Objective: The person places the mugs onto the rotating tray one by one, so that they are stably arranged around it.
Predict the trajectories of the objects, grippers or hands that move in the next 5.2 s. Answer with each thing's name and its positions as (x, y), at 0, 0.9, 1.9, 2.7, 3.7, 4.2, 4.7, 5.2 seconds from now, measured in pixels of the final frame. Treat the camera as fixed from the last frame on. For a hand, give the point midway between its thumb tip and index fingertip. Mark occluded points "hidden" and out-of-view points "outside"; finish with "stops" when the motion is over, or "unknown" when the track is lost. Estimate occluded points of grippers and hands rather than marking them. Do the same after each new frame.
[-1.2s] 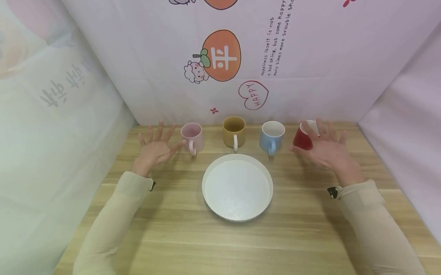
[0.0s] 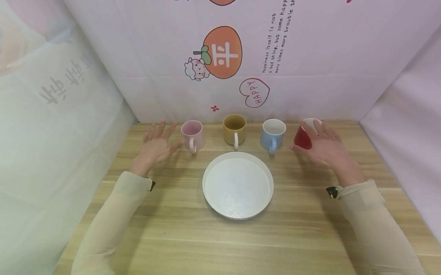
left hand: (183, 132) (182, 137) (185, 143) (190, 151) (194, 158) (198, 160) (201, 162) (203, 164)
right hand: (301, 133) (301, 136) (298, 138) (296, 140) (294, 142) (291, 144) (289, 144) (287, 145)

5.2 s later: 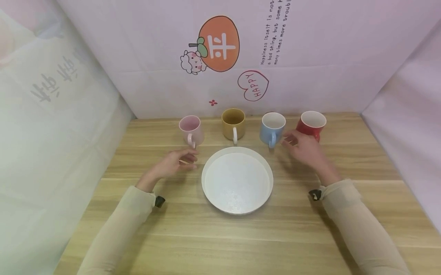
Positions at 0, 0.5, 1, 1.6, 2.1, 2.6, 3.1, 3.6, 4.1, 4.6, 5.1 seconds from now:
left hand: (202, 160) (204, 163) (205, 165) (207, 168) stops

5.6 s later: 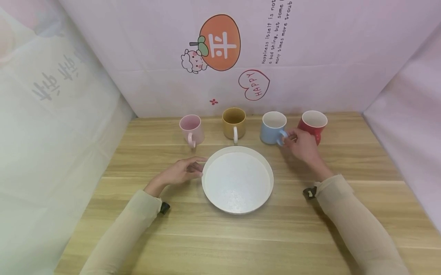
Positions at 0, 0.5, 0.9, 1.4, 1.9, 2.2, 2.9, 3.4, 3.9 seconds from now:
light blue mug: (274, 128) (272, 129) (271, 130) (269, 132) (265, 133) (262, 134) (251, 139) (243, 144) (236, 147)
right hand: (290, 137) (290, 138) (289, 139) (288, 142) (285, 143) (282, 144) (270, 149) (263, 154) (257, 156)

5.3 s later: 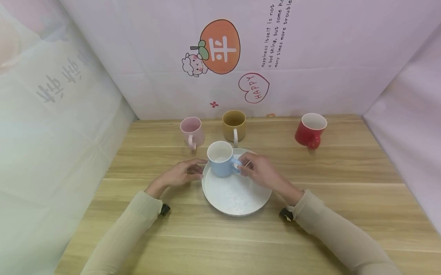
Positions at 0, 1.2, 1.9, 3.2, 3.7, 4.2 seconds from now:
right hand: (243, 168) (243, 166) (243, 158) (244, 152) (249, 149) (257, 145)

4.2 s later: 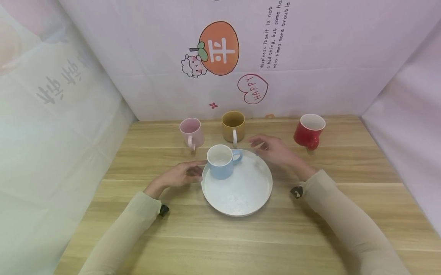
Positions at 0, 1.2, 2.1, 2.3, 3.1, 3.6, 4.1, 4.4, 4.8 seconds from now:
right hand: (256, 146) (274, 141) (285, 138) (287, 138) (298, 138) (302, 139) (308, 139) (310, 139) (314, 138)

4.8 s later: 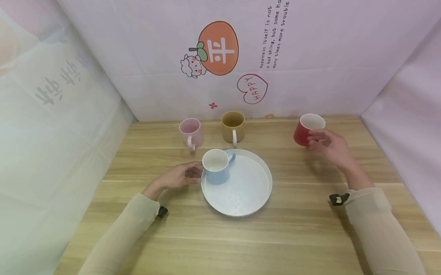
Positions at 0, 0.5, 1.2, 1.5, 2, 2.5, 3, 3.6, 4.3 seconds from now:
red mug: (309, 131) (309, 131) (309, 131) (309, 131) (308, 130) (309, 130) (309, 130) (303, 130) (297, 131)
right hand: (314, 138) (318, 137) (323, 136) (321, 137) (318, 139) (319, 140) (320, 142) (316, 141) (311, 142)

